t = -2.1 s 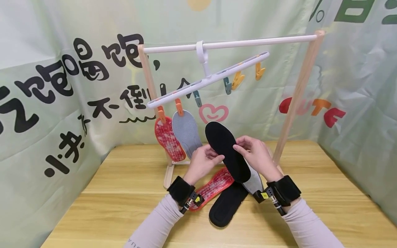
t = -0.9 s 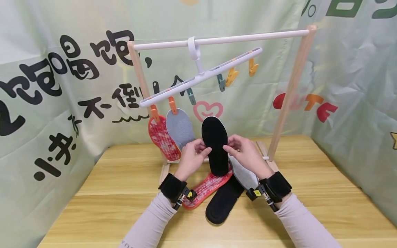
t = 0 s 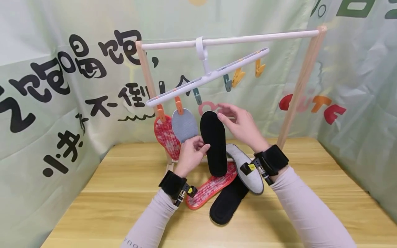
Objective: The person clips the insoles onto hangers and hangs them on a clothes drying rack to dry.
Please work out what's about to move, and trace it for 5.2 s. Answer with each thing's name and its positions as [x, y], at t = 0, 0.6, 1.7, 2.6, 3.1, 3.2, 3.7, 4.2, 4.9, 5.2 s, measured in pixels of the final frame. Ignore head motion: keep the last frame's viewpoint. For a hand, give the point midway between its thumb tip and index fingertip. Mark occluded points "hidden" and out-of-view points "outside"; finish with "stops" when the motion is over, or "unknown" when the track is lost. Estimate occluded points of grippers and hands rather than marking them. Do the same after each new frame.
black insole: [214, 143] [212, 143] [210, 142] [207, 137] [206, 135] [207, 135] [206, 134] [204, 135] [207, 132] [207, 131]
left hand: [211, 147] [210, 146] [207, 145] [204, 141] [204, 139] stops
right hand: [221, 110] [201, 95] [195, 94] [197, 91] [196, 92] [196, 92] [196, 93] [196, 94] [205, 97] [210, 104]

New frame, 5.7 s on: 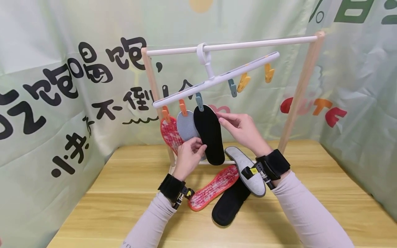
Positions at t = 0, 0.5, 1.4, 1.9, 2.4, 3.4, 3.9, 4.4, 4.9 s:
left hand: [208, 146] [208, 151] [215, 162] [224, 162] [232, 163] [237, 167] [237, 169] stops
right hand: [221, 117] [229, 131] [240, 151] [248, 157] [258, 158] [259, 163] [259, 165] [258, 167] [255, 167]

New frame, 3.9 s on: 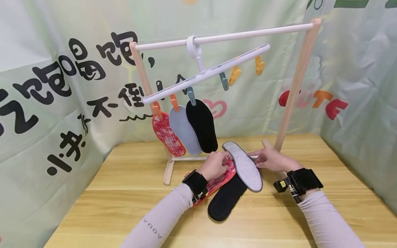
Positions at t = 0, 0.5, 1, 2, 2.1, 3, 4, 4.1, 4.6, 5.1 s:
two-tone gray insole: [244, 166] [243, 167] [240, 165] [239, 153] [239, 152] [236, 147] stops
left hand: [233, 164] [233, 167] [234, 167] [236, 164] [235, 164] [233, 159] [231, 151] stops
right hand: [255, 161] [255, 162] [251, 163] [253, 162] [253, 162] [250, 157] [246, 151] stops

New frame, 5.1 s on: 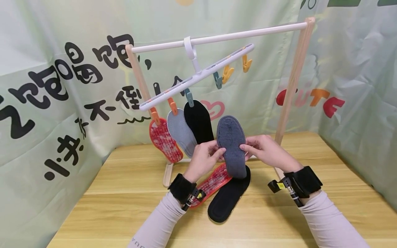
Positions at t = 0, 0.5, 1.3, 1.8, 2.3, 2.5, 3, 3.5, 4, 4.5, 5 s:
two-tone gray insole: [233, 147] [232, 151] [231, 148] [229, 145] [225, 140] [224, 137] [223, 133] [221, 133] stops
left hand: [229, 151] [228, 152] [227, 152] [224, 150] [219, 144] [219, 141] [218, 137] [216, 136] stops
right hand: [245, 150] [245, 151] [245, 150] [246, 131] [234, 93] [231, 85] [226, 81] [221, 82] [219, 85] [219, 87] [221, 83]

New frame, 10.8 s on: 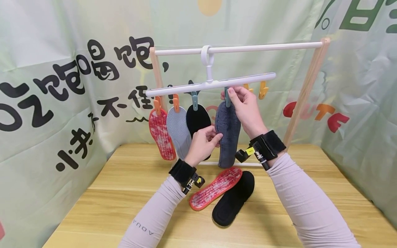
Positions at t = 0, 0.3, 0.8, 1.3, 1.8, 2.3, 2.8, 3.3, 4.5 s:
two-tone gray insole: [228, 134] [228, 133] [235, 127] stops
left hand: [225, 137] [225, 137] [223, 138] [224, 138] [224, 138] [224, 141] [225, 145] [226, 148] [225, 156]
right hand: [230, 88] [231, 90] [238, 92] [243, 98] [244, 105] [247, 111] [247, 118] [249, 126] [245, 146]

